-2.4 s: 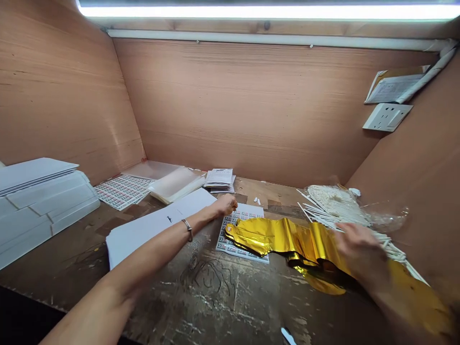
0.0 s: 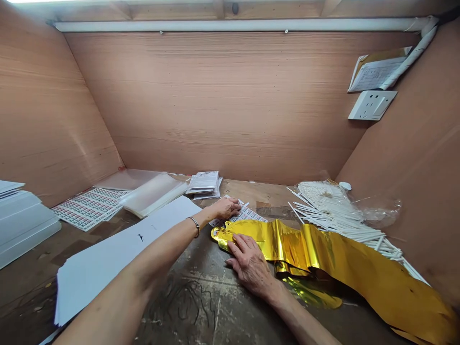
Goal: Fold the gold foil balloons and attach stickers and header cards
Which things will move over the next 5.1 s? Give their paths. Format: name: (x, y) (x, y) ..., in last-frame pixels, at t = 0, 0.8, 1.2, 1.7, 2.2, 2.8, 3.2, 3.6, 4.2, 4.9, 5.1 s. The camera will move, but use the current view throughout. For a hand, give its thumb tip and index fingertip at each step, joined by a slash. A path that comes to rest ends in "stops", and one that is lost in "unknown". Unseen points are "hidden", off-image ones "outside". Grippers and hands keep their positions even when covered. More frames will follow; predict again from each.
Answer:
left hand: (239, 213)/(240, 210) (246, 212)/(239, 214) (225, 219)/(230, 221) (222, 217)/(220, 221) (224, 212)/(224, 217) (225, 219)/(221, 224) (225, 219)/(223, 224) (224, 220)/(223, 224) (227, 214)/(225, 218) (217, 235)/(217, 239) (218, 237)/(217, 240)
right hand: (230, 260)/(228, 244) (230, 260)/(228, 243) (234, 247)/(233, 235) (231, 232)/(231, 224) (230, 235)/(229, 226) (231, 235)/(229, 226) (230, 234)/(229, 226) (229, 234)/(229, 226) (229, 234)/(229, 225) (241, 215)/(238, 216) (243, 221)/(240, 226)

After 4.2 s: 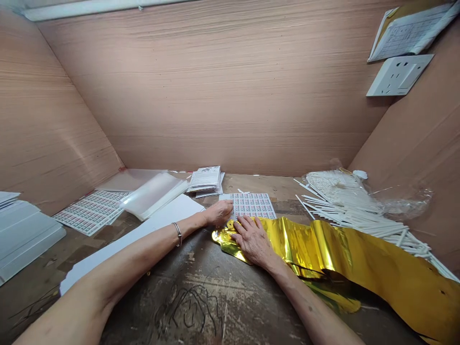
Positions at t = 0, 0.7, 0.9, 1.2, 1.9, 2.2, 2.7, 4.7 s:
gold foil balloon: (280, 239) (283, 239) (285, 239) (285, 240) (284, 239) (284, 239) (285, 238) (368, 262)
left hand: (230, 212)/(228, 216) (220, 237)/(220, 240) (221, 239)/(220, 242) (225, 242)/(224, 242) (219, 249)/(224, 249) (219, 239)/(222, 244) (220, 243)/(223, 242) unknown
right hand: (233, 235)/(233, 224) (245, 215)/(242, 215) (246, 222)/(244, 227) (242, 233)/(239, 230) (224, 257)/(226, 241) (228, 254)/(227, 248) (228, 252)/(224, 248) (238, 224)/(237, 215)

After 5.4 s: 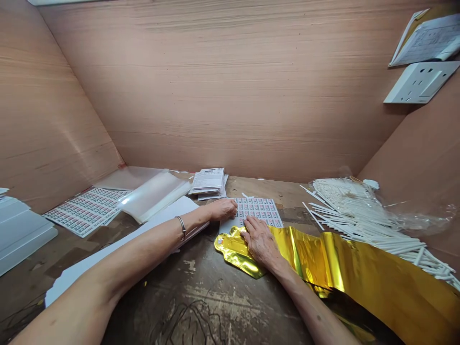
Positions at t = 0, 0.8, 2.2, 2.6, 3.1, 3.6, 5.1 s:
left hand: (233, 215)/(229, 219) (230, 219)/(229, 221) (228, 245)/(226, 248) (228, 247)/(225, 249) (226, 252)/(224, 252) (219, 259)/(232, 256) (220, 258)/(230, 254)
right hand: (243, 232)/(243, 221) (243, 231)/(243, 221) (250, 233)/(249, 231) (242, 247)/(241, 249) (242, 248)/(233, 240) (235, 253)/(230, 252) (242, 233)/(243, 239)

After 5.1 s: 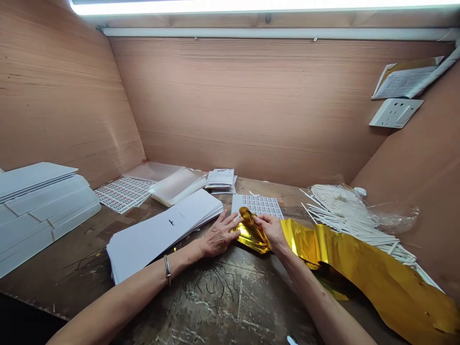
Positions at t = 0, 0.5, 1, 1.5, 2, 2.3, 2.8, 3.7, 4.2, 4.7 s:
gold foil balloon: (291, 237) (334, 222) (367, 266) stops
gold foil balloon: hidden (274, 236) (282, 237) (287, 237) (288, 238) (288, 238) (287, 239) (290, 238) stops
left hand: (234, 235)/(242, 233) (237, 229)/(243, 230) (233, 207)/(232, 212) (240, 201)/(239, 204) (242, 200)/(242, 205) (242, 204)/(241, 207) (240, 190)/(242, 194) (239, 235)/(236, 236) (240, 235)/(238, 238) (235, 235)/(237, 236)
right hand: (253, 216)/(253, 222) (374, 224)/(380, 228) (317, 224)/(314, 219) (250, 214)/(249, 208) (250, 214)/(249, 208) (249, 214)/(249, 208) (249, 214)/(249, 208) (254, 216)/(255, 216) (247, 233)/(243, 227) (237, 249)/(240, 233)

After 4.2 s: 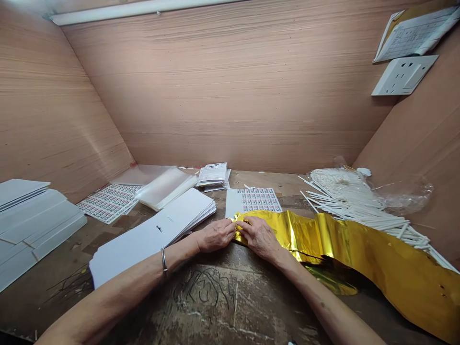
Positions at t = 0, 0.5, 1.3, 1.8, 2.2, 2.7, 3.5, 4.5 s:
gold foil balloon: (289, 232) (290, 232) (288, 230) (287, 229) (300, 212) (371, 251) stops
gold foil balloon: hidden hidden hidden hidden (259, 232) (277, 231) (287, 230) (285, 230)
left hand: (234, 235)/(233, 237) (228, 235)/(232, 236) (226, 231)/(229, 233) (225, 231)/(231, 222) (234, 254)/(232, 246) (233, 202)/(231, 206) (235, 191)/(236, 194) (236, 182)/(236, 186)
right hand: (242, 231)/(237, 226) (231, 251)/(234, 232) (234, 239)/(235, 238) (237, 222)/(244, 232) (311, 193)/(307, 199) (345, 213)/(340, 215) (243, 211)/(245, 203) (243, 211)/(245, 204)

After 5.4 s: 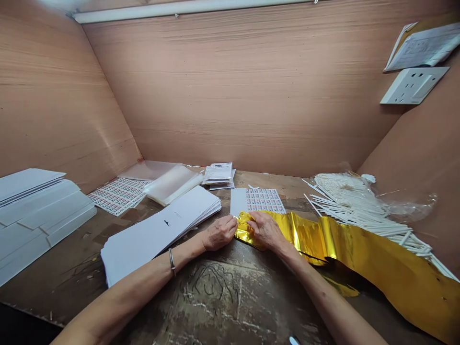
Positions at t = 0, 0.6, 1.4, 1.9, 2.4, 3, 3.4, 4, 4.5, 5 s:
gold foil balloon: (291, 231) (291, 233) (291, 233) (293, 233) (371, 254) stops
gold foil balloon: hidden hidden hidden (250, 232) (283, 233) (290, 234) stops
left hand: (236, 230)/(234, 233) (224, 228)/(235, 227) (233, 221)/(235, 227) (241, 221)/(244, 211) (257, 226)/(255, 209) (245, 229)/(245, 221) (236, 198)/(234, 202) (239, 197)/(238, 202) (240, 193)/(240, 197) (233, 207)/(233, 212)
right hand: (249, 222)/(248, 220) (239, 239)/(237, 229) (239, 229)/(239, 233) (270, 205)/(266, 210) (427, 242)/(424, 235) (247, 214)/(248, 204) (247, 219)/(246, 209) (247, 218)/(246, 208) (247, 218)/(246, 208) (246, 209)/(247, 205)

